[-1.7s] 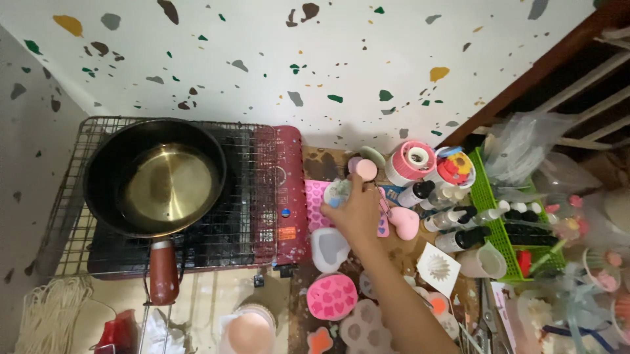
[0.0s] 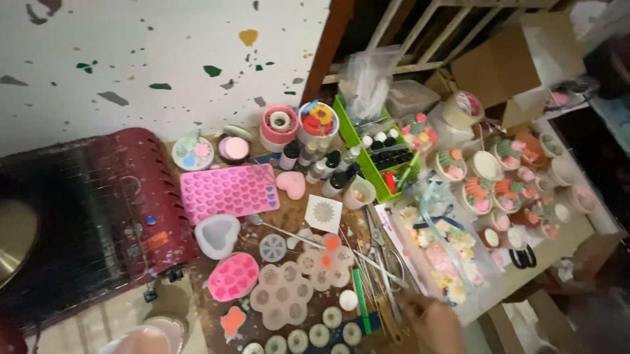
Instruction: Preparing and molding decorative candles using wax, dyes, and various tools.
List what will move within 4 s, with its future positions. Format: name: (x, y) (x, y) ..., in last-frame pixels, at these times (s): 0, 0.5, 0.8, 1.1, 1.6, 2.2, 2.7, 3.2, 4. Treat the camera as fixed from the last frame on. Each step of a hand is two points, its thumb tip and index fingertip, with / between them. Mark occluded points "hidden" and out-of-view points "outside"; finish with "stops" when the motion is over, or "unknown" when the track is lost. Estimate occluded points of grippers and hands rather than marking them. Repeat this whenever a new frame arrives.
white stirring stick: hidden hidden hidden outside outside outside outside outside (15, 265)
right hand: (405, 299)/(409, 294) (413, 325)/(415, 319) unknown

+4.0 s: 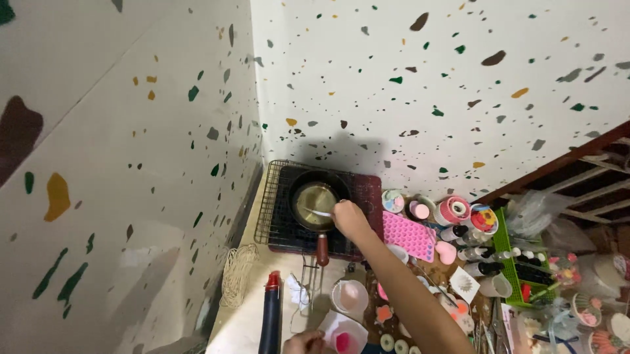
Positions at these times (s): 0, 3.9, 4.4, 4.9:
white stirring stick: (323, 213) (351, 199) (326, 211) (341, 201)
right hand: (332, 216)/(335, 215) (358, 202)/(360, 203) (337, 220)/(332, 216) (349, 200)/(351, 198)

